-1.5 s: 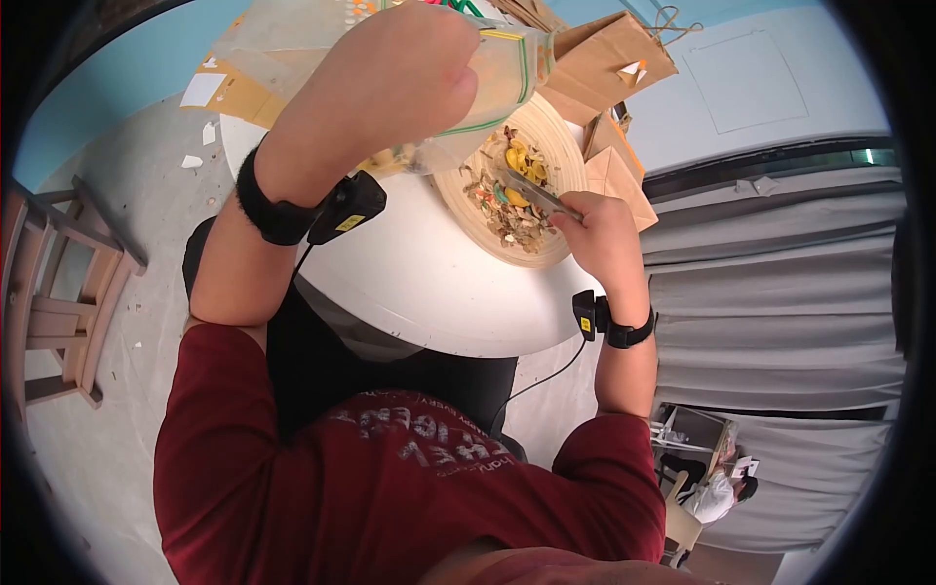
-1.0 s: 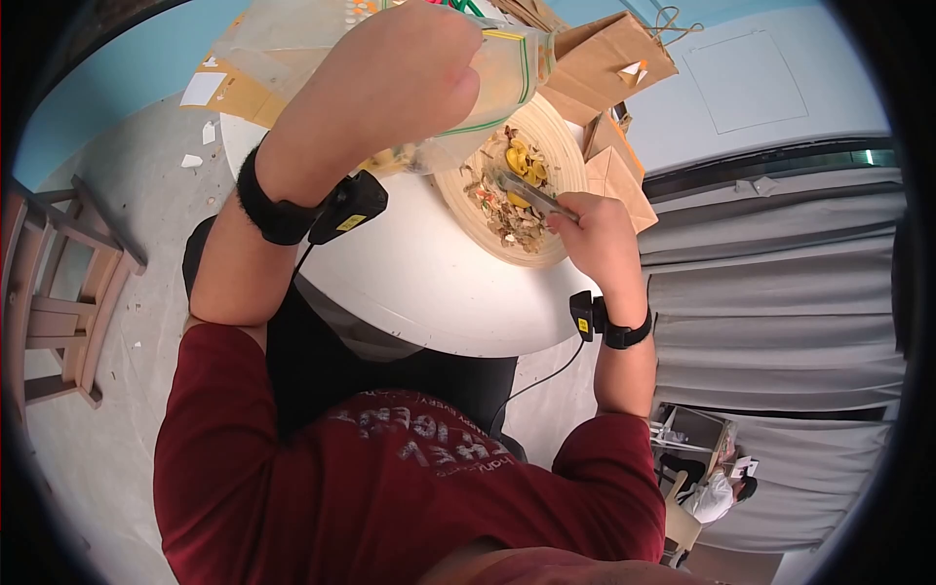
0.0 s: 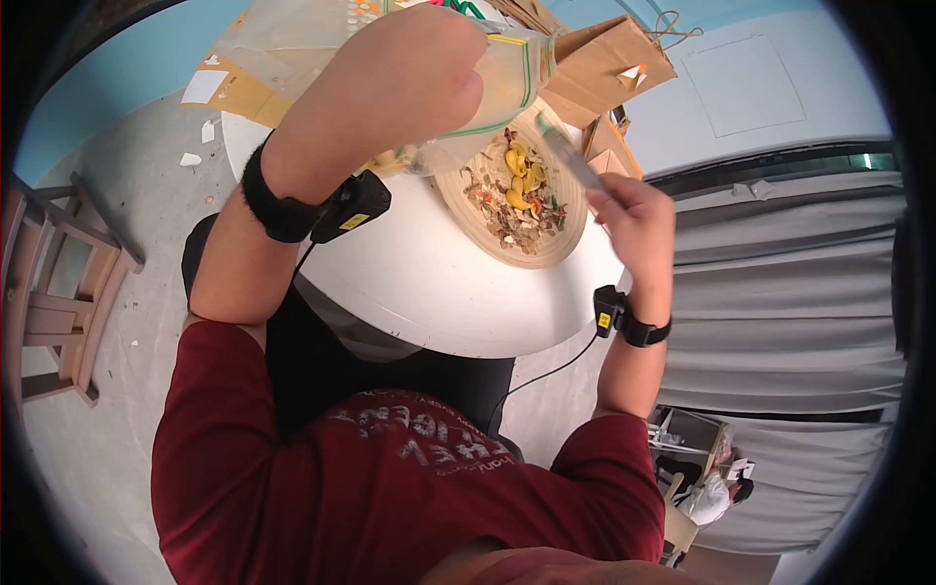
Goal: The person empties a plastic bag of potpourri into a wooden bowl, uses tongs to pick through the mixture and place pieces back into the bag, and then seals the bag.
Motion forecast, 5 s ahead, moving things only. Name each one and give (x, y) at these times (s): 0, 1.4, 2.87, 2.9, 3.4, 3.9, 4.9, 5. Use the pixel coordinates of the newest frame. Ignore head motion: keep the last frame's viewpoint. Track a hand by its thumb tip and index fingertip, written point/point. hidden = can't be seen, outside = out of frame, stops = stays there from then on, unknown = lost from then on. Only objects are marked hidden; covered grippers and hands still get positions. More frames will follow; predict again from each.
metal tongs: (576, 162) (566, 228) (562, 228) (559, 227) (552, 234) (547, 233) (598, 160) (582, 195)
clear zip bag with green and yellow seal: (494, 91) (503, 101) (508, 111) (508, 111) (508, 112) (508, 110) (508, 103) (507, 100)
left hand: (459, 69)/(446, 74) (474, 75)/(459, 78) (483, 89)/(466, 89) (483, 89)/(465, 89) (482, 90)/(464, 91) (480, 95)/(462, 95) (481, 86)/(465, 86) (481, 81)/(466, 81)
right hand: (591, 194)/(595, 184) (566, 250)/(572, 240) (570, 245)/(576, 252) (568, 247)/(575, 252) (547, 255)/(569, 259) (548, 253)/(563, 260) (589, 184)/(600, 197) (583, 207)/(597, 218)

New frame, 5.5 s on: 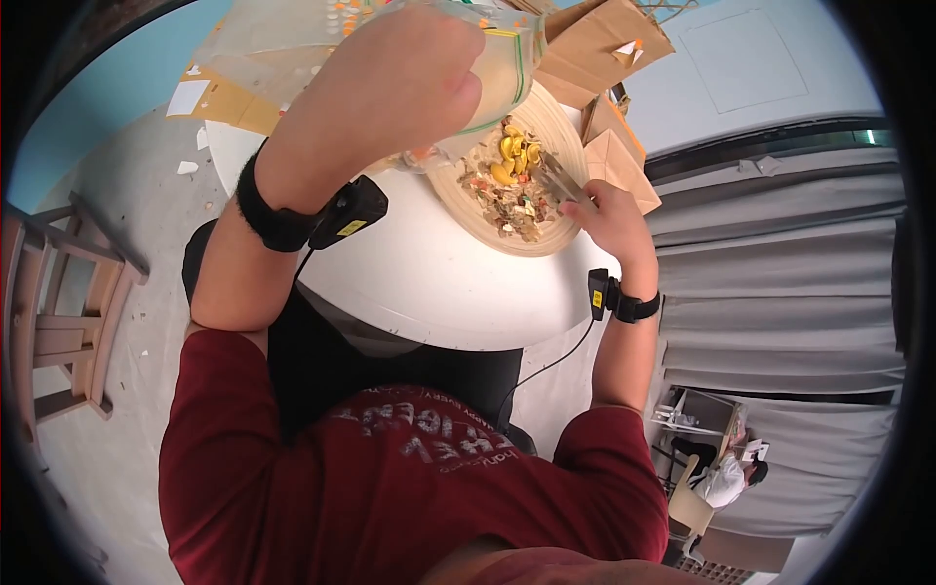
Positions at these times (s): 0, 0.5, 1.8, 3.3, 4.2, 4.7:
metal tongs: (567, 186) (566, 186) (565, 197) (590, 148) (615, 159) (622, 154)
left hand: (462, 67)/(446, 68) (460, 74)/(443, 74) (465, 79)/(449, 81) (468, 71)/(460, 68) (488, 60)/(492, 60) (487, 60)/(494, 58)
right hand: (568, 204)/(587, 205) (568, 206)/(585, 209) (568, 218)/(585, 228) (597, 191)/(603, 170) (625, 180)/(628, 173) (630, 175)/(640, 159)

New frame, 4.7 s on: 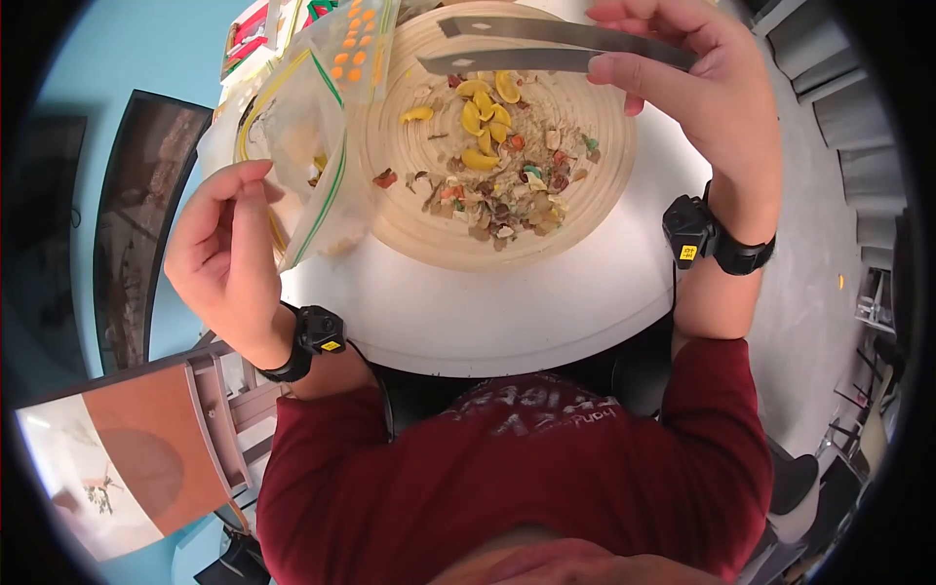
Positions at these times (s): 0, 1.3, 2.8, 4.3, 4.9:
metal tongs: (563, 47) (603, 74) (548, 76) (548, 53) (485, 63)
clear zip bag with green and yellow seal: (304, 164) (309, 159) (310, 163) (348, 155) (357, 178)
small pale brown potpourri piece: hidden hidden hidden (382, 134) (326, 156)
left hand: (248, 180)/(256, 162) (251, 181)/(260, 163) (259, 177)/(268, 160) (348, 185)/(330, 161) (330, 173)/(322, 174)
right hand: (604, 73)/(608, 28) (580, 108)/(564, 63) (525, 102)/(514, 62) (559, 23)/(538, 16) (498, 33)/(471, 21)

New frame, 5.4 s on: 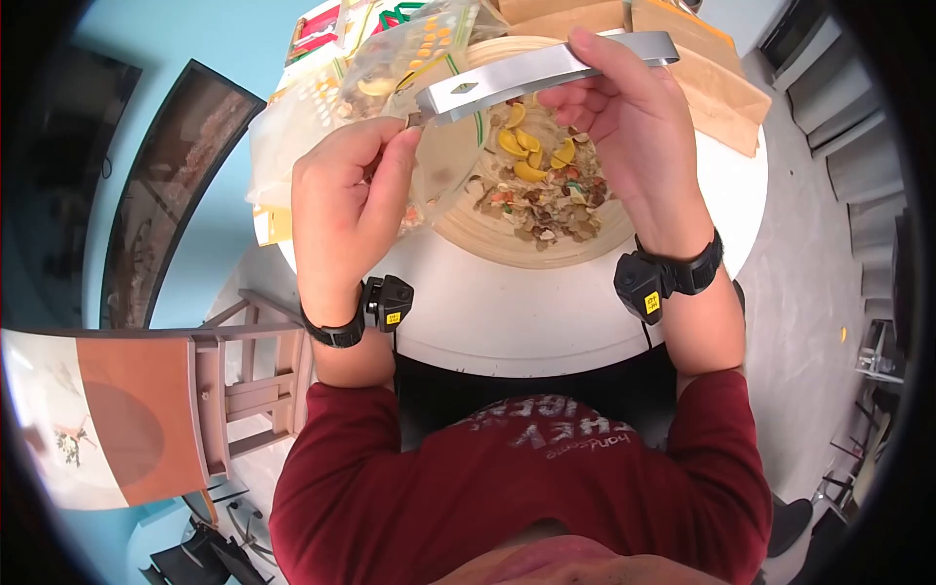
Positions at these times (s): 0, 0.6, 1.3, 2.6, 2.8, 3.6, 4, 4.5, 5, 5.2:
metal tongs: (548, 69) (543, 79) (550, 84) (542, 82) (543, 84) (558, 77) (629, 45) (611, 71) (587, 77) (544, 124)
clear zip bag with green and yellow seal: (442, 152) (442, 157) (440, 159) (428, 162) (430, 162) (382, 135) (370, 136) (382, 136) (403, 135) (406, 143)
curved yellow potpourri slice: (554, 102) (554, 102) (554, 102) (554, 102) (554, 102) (554, 102) (554, 102) (540, 105) (425, 94) (382, 129)
small pale brown potpourri piece: (414, 120) (427, 129) (428, 135) (422, 143) (420, 144) hidden hidden hidden hidden hidden
left hand: (407, 141)/(406, 143) (416, 143)/(417, 138) (422, 149)/(415, 142) (401, 145)/(405, 148) (402, 146)/(407, 148) (309, 143)/(321, 119) (293, 142)/(305, 118) (331, 128)/(334, 123) (396, 144)/(373, 132) (403, 146)/(381, 137)
right hand: (591, 36)/(564, 47) (580, 41)/(561, 56) (580, 53)/(566, 59) (574, 56)/(551, 60) (574, 58)/(555, 59) (556, 70)/(546, 50) (613, 41)/(615, 31) (594, 70)/(600, 60) (595, 97)/(591, 52) (542, 170)/(536, 107)

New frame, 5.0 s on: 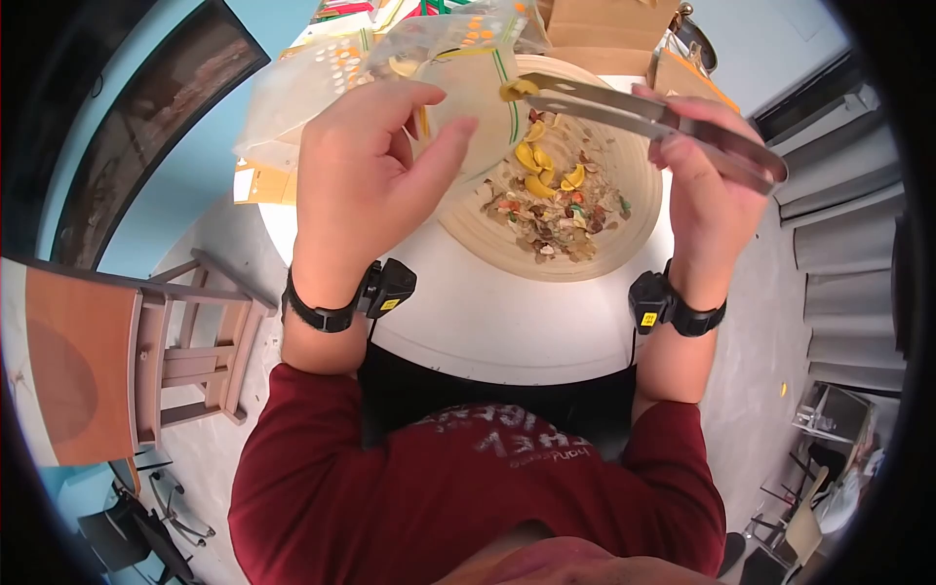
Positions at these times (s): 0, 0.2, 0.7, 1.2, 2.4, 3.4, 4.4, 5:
metal tongs: (651, 123) (617, 153) (627, 153) (627, 147) (536, 196) (580, 168) (650, 111) (615, 115)
clear zip bag with green and yellow seal: (465, 120) (466, 129) (468, 134) (467, 135) (453, 136) (462, 127) (439, 108) (441, 106)
curved yellow potpourri slice: (518, 89) (474, 106) (469, 104) (468, 104) (442, 91) (447, 93) hidden hidden
left hand: (456, 127)/(435, 107) (463, 130)/(442, 114) (442, 114)/(436, 118) (439, 117)/(433, 121) (419, 106)/(415, 116) (420, 101)/(417, 111) (383, 95)/(388, 88) (383, 93)/(389, 85)
right hand: (653, 142)/(660, 104) (599, 191)/(619, 137) (598, 197)/(629, 137) (599, 195)/(634, 131) (521, 224)/(548, 184) (552, 189)/(581, 142) (640, 109)/(656, 94) (597, 114)/(610, 107)

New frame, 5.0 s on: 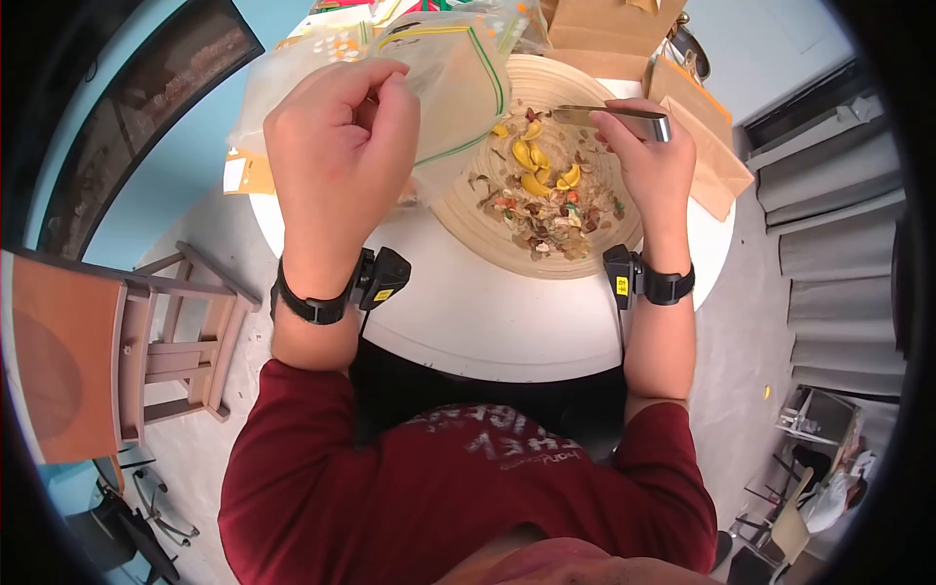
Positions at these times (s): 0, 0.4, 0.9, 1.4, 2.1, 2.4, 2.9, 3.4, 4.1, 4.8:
metal tongs: (614, 118) (634, 117) (625, 100) (652, 135) (647, 132) stops
clear zip bag with green and yellow seal: (450, 99) (458, 98) (457, 100) (457, 105) (463, 108) (465, 107) (468, 110) (469, 109) (468, 109) hidden
left hand: (393, 83)/(398, 74) (408, 90)/(412, 83) (417, 98)/(417, 89) (406, 91)/(410, 81) (416, 93)/(417, 84) (418, 94)/(419, 85) stops
right hand: (597, 116)/(610, 111) (626, 111)/(633, 104) (668, 112)/(658, 80) (644, 118)/(659, 132) (620, 124)/(637, 131) (616, 131)/(629, 136) (615, 129)/(611, 136) stops

